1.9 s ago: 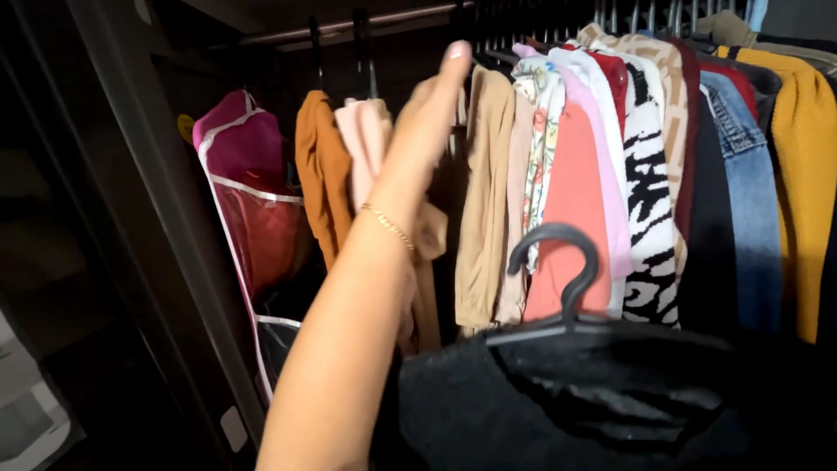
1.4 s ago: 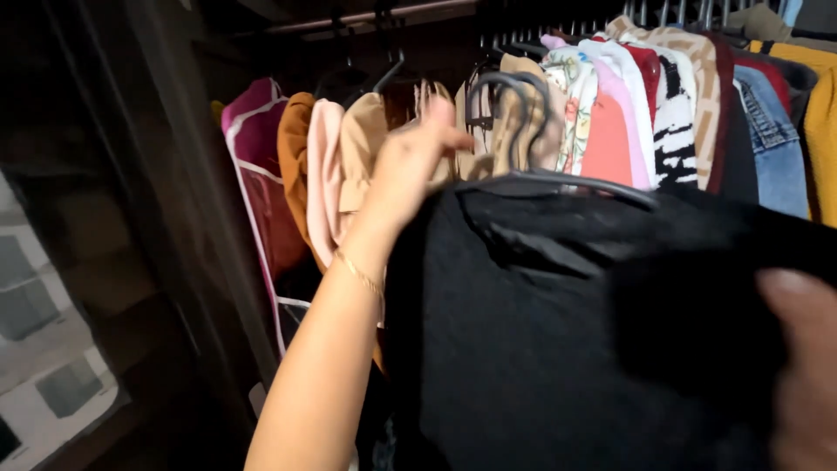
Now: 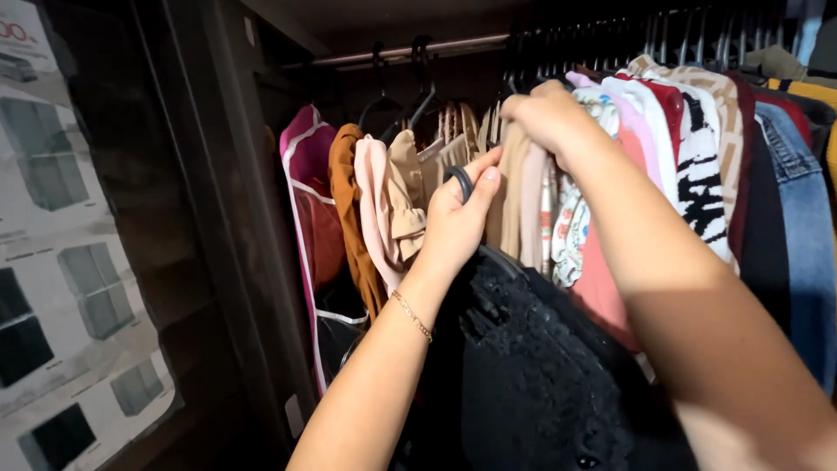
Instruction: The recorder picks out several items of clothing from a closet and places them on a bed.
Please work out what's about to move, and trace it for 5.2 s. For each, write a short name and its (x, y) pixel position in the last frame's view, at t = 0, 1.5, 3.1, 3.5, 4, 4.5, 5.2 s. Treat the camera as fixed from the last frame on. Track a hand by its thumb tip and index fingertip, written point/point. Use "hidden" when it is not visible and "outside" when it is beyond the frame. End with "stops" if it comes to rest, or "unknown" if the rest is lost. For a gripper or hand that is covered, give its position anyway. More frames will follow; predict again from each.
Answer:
bunch of black tops on hangers: (549, 379) (592, 434) hidden hidden hidden hidden hidden
bunch of beige tops on hangers: (523, 196) (700, 408) hidden hidden hidden hidden hidden
left hand: (496, 174)/(500, 151) (574, 178)/(586, 193) unknown
right hand: (503, 109)/(518, 115) (657, 340)/(599, 305) outside unknown

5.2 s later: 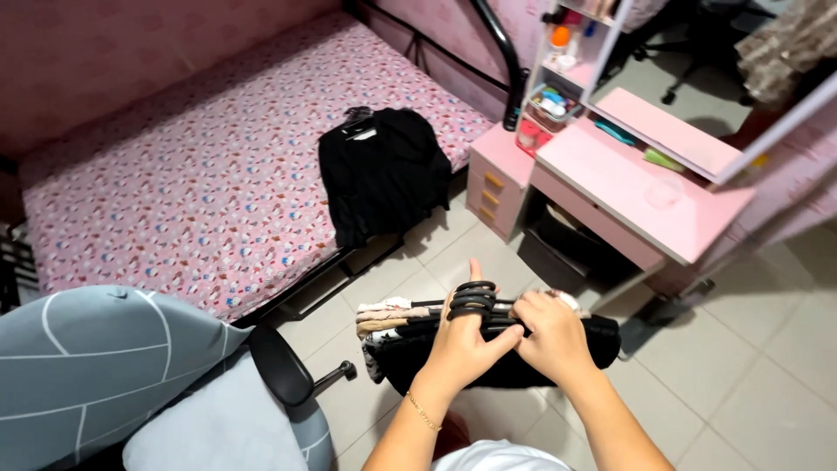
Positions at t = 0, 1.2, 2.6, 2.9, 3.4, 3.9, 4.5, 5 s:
bunch of black tops on hangers: (497, 364) (394, 159) (351, 98) (348, 78) stops
bunch of beige tops on hangers: (390, 319) (269, 272) (376, 182) (365, 182) (375, 184) (388, 176) (385, 153) (391, 157)
left hand: (519, 335)/(472, 262) (290, 174)/(260, 166) (340, 108)/(331, 105) (336, 95)/(326, 93) (356, 105)/(341, 89) (344, 124)/(334, 124) (339, 95)/(317, 75) (355, 149)/(350, 121)
right hand: (515, 328)/(517, 318) (423, 127)/(432, 118) (354, 79)/(358, 68) (349, 94)/(354, 96) (375, 116)/(386, 111) (387, 95)/(393, 91) (377, 67)/(388, 56) (431, 114)/(439, 110)

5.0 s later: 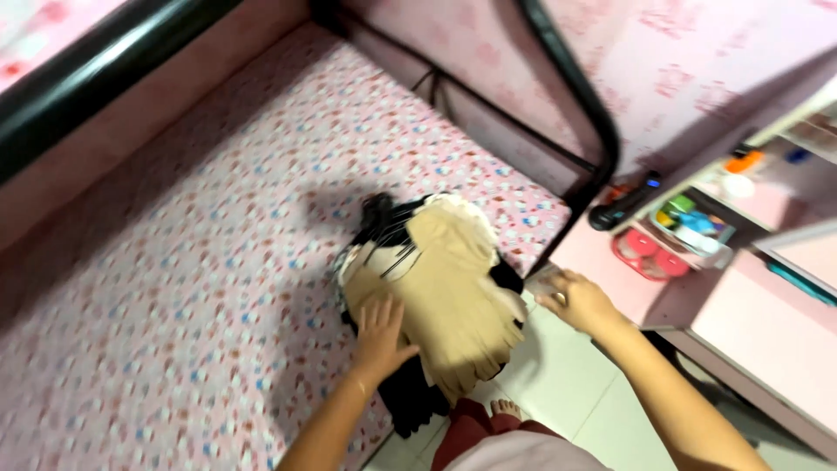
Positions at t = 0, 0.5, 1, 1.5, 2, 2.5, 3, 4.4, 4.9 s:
left hand: (418, 348)/(401, 300) (531, 315)/(498, 261) outside/(752, 409) outside outside outside unknown
right hand: (537, 302)/(541, 281) (673, 367)/(684, 336) outside outside outside unknown

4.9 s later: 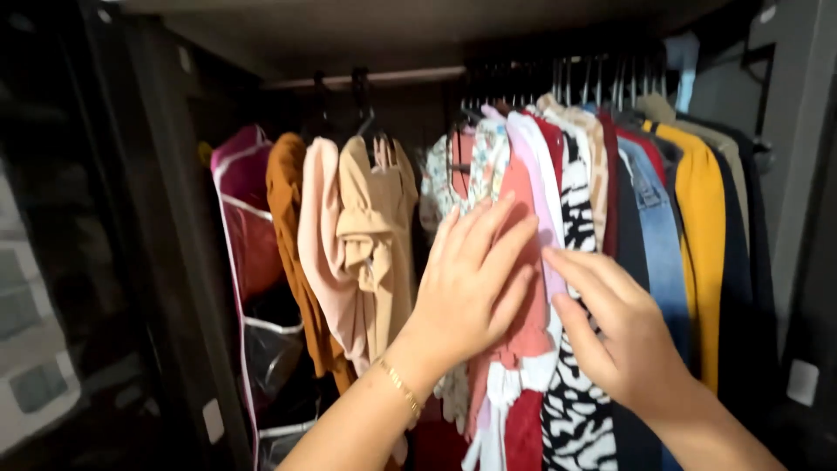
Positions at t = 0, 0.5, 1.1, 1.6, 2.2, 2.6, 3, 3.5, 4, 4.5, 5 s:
bunch of floral and pastel tops on hangers: (510, 281) (510, 281) (470, 265) (466, 267) (437, 273) (466, 284) (468, 282) (466, 271) (476, 270) (470, 251) (488, 326)
left hand: (528, 273)/(530, 217) (477, 207)/(492, 148) (476, 137)/(451, 129) (483, 143)/(446, 113) (444, 141)/(437, 134) (441, 166)/(449, 160) (454, 179)/(447, 166) (449, 164)/(453, 146) (460, 129)/(474, 126) (462, 122)/(476, 120) (485, 219)/(498, 210)
right hand: (557, 300)/(550, 255) (518, 211)/(542, 151) (485, 215)/(507, 145) (503, 200)/(532, 139) (458, 183)/(480, 131) (436, 184)/(488, 113) (462, 165)/(544, 97) (451, 168)/(477, 134) (460, 175)/(465, 129) (471, 168)/(483, 132) (483, 275)/(505, 226)

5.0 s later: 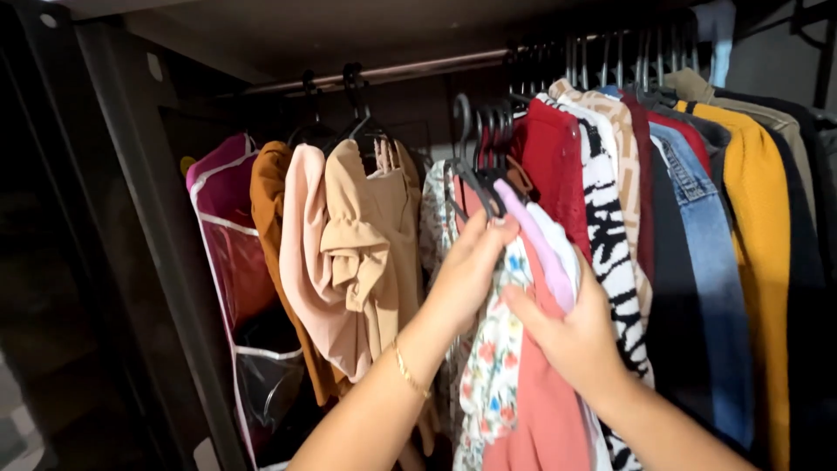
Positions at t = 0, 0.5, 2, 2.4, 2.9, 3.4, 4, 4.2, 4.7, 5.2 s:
bunch of floral and pastel tops on hangers: (523, 366) (540, 445) outside outside hidden hidden hidden hidden hidden hidden
left hand: (509, 227)/(522, 215) (556, 359)/(558, 319) unknown
right hand: (509, 293)/(532, 235) (563, 451)/(584, 362) unknown

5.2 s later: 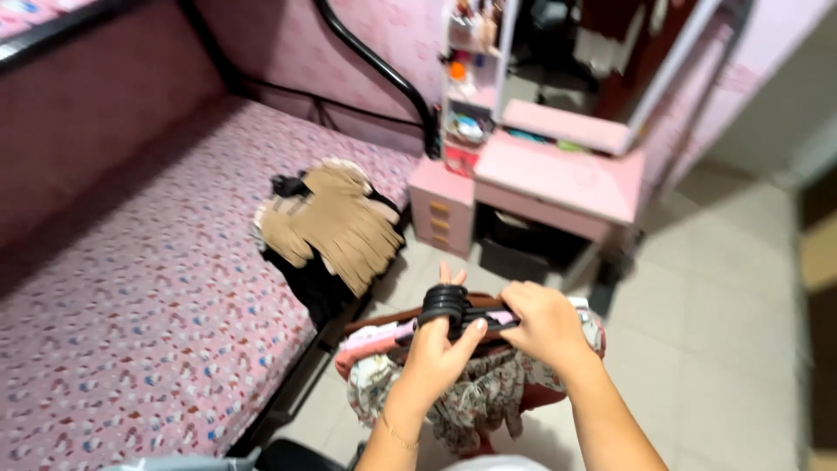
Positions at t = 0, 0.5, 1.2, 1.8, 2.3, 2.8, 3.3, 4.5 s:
bunch of floral and pastel tops on hangers: (471, 369) (438, 288) (379, 257) (347, 217) (329, 211) (325, 216) (338, 210) (338, 210)
left hand: (482, 326)/(459, 276) (435, 253)/(403, 220) (323, 233)/(306, 226) (296, 188)/(279, 188) (274, 173)/(253, 167) (282, 189)/(249, 182) (296, 169)/(252, 153) (468, 193)/(461, 144)
right hand: (499, 323)/(509, 308) (447, 249)/(452, 231) (369, 192)/(365, 177) (332, 153)/(327, 142) (305, 153)/(293, 143) (301, 155)/(294, 142) (322, 136)/(321, 119) (543, 218)/(575, 200)

